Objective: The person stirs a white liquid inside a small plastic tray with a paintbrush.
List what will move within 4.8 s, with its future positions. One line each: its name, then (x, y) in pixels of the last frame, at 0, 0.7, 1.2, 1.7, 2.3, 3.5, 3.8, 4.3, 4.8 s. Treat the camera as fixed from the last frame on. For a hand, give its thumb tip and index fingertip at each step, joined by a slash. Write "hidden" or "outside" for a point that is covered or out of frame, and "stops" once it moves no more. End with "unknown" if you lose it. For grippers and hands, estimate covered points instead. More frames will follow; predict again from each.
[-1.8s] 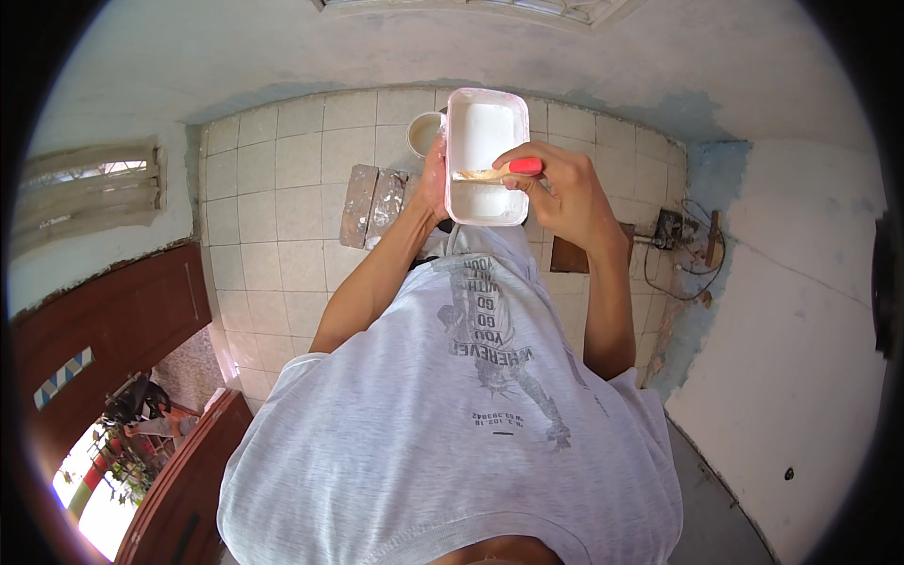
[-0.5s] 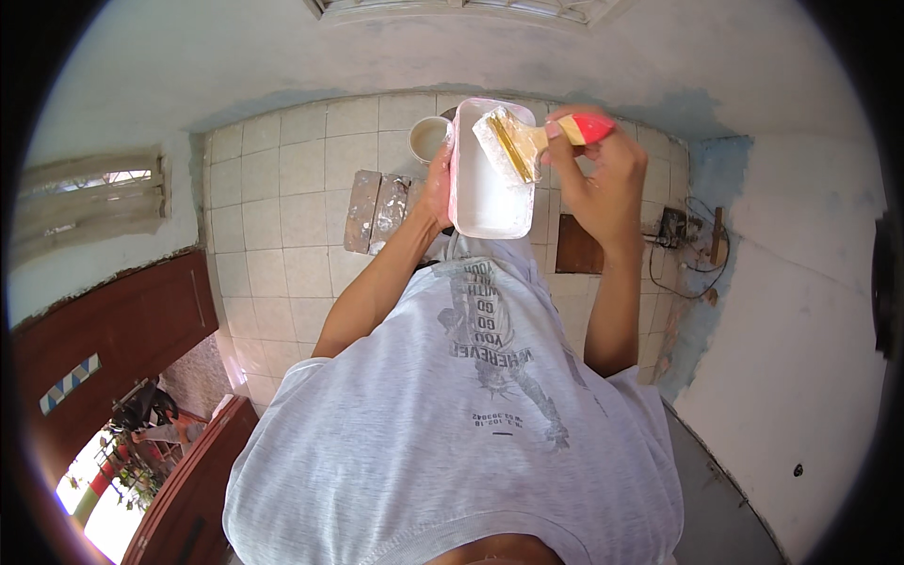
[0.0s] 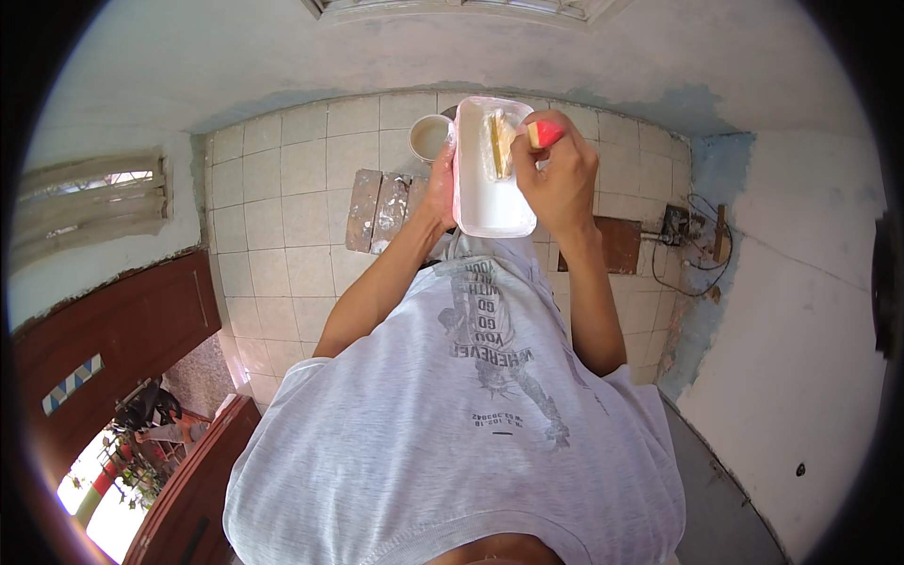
wooden paintbrush with red handle tip: (518, 141) (502, 150) (505, 151) (508, 139) (499, 154) (498, 164) (536, 173) (527, 171) (523, 156)
right hand: (518, 135)/(527, 134) (504, 148)/(512, 145) (504, 149)/(512, 148) (518, 131)/(525, 132) (507, 144)/(514, 142) (504, 162)/(513, 158) (541, 168)/(549, 165) (529, 168)/(535, 164) (526, 156)/(533, 153)

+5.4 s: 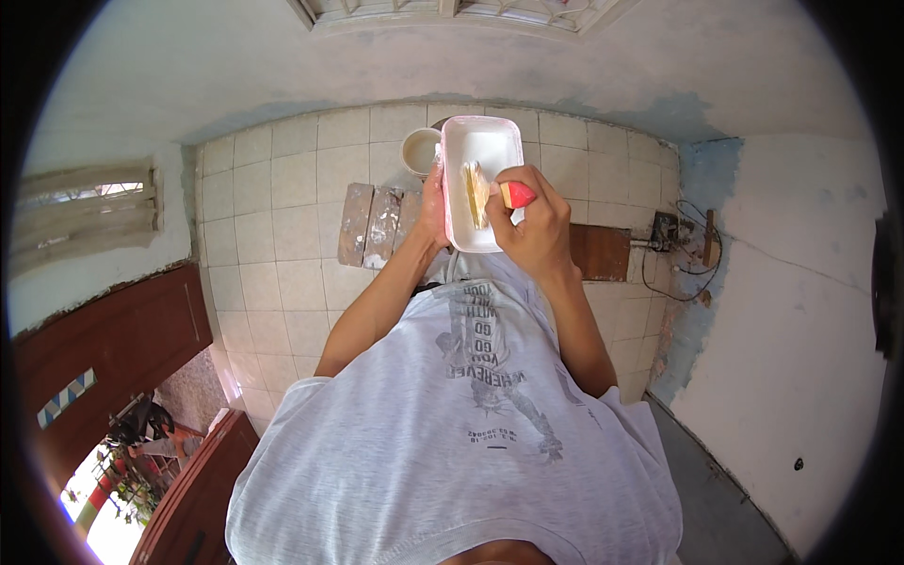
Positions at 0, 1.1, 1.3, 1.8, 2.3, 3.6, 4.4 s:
wooden paintbrush with red handle tip: (490, 192) (505, 187) (514, 184) (520, 177) (529, 178) (498, 182) (487, 189)
right hand: (501, 190)/(504, 185) (517, 183)/(524, 177) (514, 183)/(522, 178) (521, 176)/(527, 172) (532, 178)/(538, 172) (512, 174)/(518, 169) (492, 184)/(498, 180)

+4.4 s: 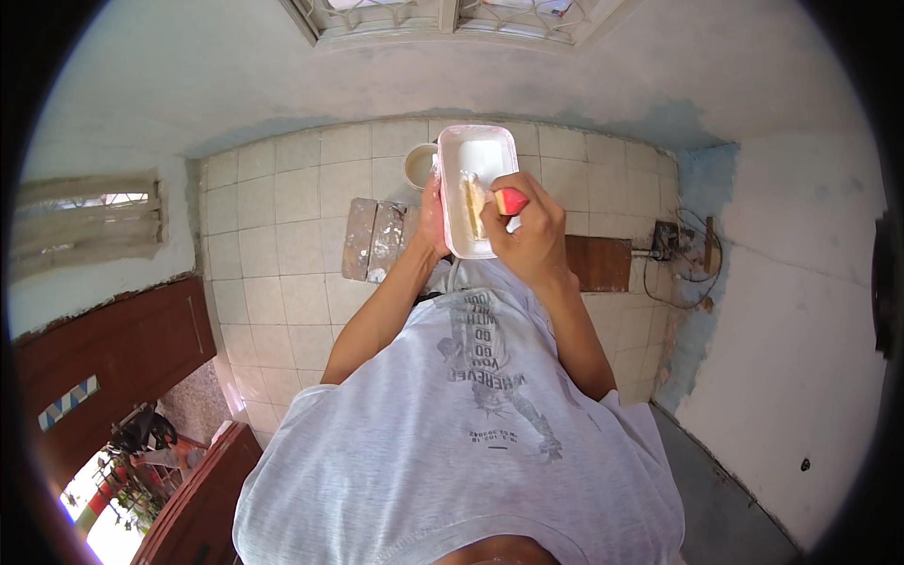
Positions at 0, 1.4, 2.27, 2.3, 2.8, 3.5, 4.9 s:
wooden paintbrush with red handle tip: (486, 202) (483, 205) (502, 193) (507, 188) (500, 186) (513, 150) (467, 173)
right hand: (491, 197)/(497, 193) (490, 202)/(497, 197) (511, 191)/(516, 188) (513, 187)/(519, 184) (501, 182)/(506, 177) (520, 146)/(526, 141) (474, 168)/(480, 165)

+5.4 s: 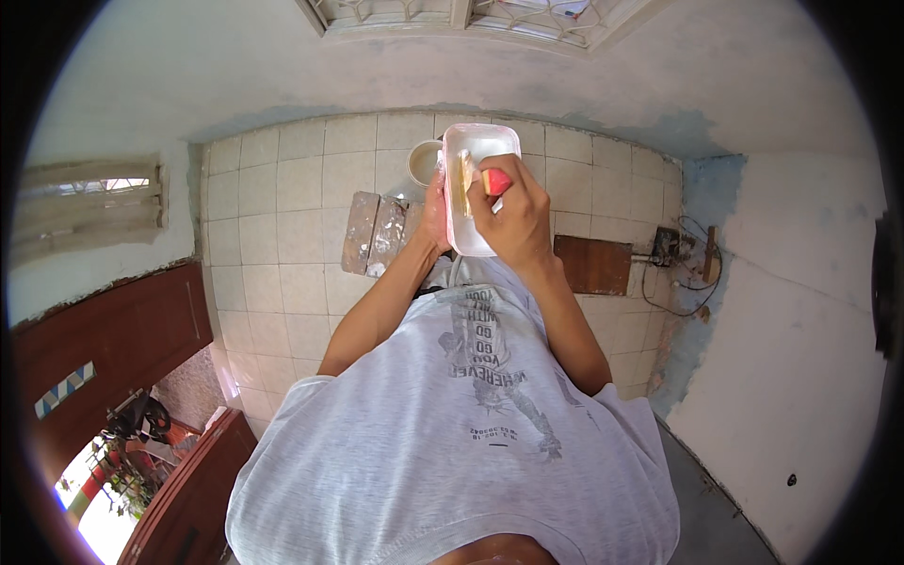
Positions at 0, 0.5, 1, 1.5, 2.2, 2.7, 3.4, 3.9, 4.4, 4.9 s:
wooden paintbrush with red handle tip: (475, 182) (488, 172) (515, 182) (497, 205) (478, 192) (532, 179) (496, 191) (510, 198) (540, 193) (513, 196)
right hand: (483, 179)/(489, 175) (494, 173)/(503, 169) (514, 181)/(520, 178) (500, 199)/(507, 196) (482, 190)/(489, 185) (540, 173)/(545, 171) (512, 183)/(512, 182) (541, 187)/(535, 186) (563, 191)/(562, 186) (524, 194)/(528, 191)

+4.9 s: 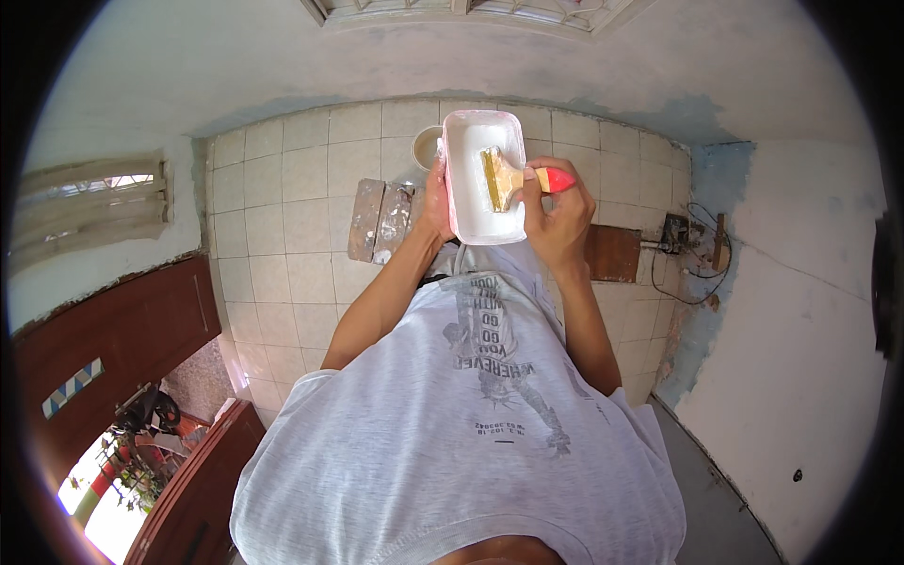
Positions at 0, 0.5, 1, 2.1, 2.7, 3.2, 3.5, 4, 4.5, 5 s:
wooden paintbrush with red handle tip: (517, 178) (508, 186) (521, 190) (525, 173) (508, 190) (516, 189) (528, 187) (533, 184) (519, 197) (507, 199)
right hand: (528, 176)/(532, 172) (533, 176)/(528, 174) (554, 178)/(546, 176) (532, 172)/(536, 168) (527, 183)/(524, 182) (541, 180)/(536, 177) (557, 176)/(550, 171) (542, 184)/(547, 177) (533, 193)/(534, 193) (533, 188)/(528, 186)

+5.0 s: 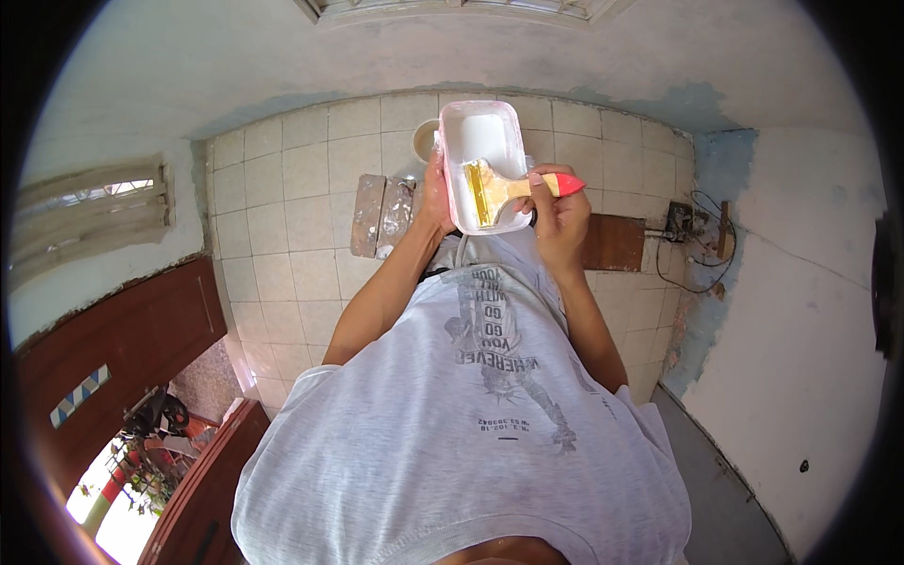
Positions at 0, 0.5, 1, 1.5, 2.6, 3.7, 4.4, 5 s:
wooden paintbrush with red handle tip: (508, 189) (530, 184) (542, 145) (525, 149) (549, 161) (521, 159) (547, 157) (515, 163)
left hand: (437, 141)/(486, 138) (439, 138)/(490, 137) (449, 138)/(496, 135) (447, 139)/(492, 134) (450, 139)/(498, 137) stops
right hand: (535, 178)/(529, 176) (567, 175)/(558, 170) (555, 144)/(559, 135) (541, 145)/(537, 143) (584, 158)/(580, 153) (555, 150)/(549, 145) (558, 156)/(563, 148) (538, 156)/(535, 153)

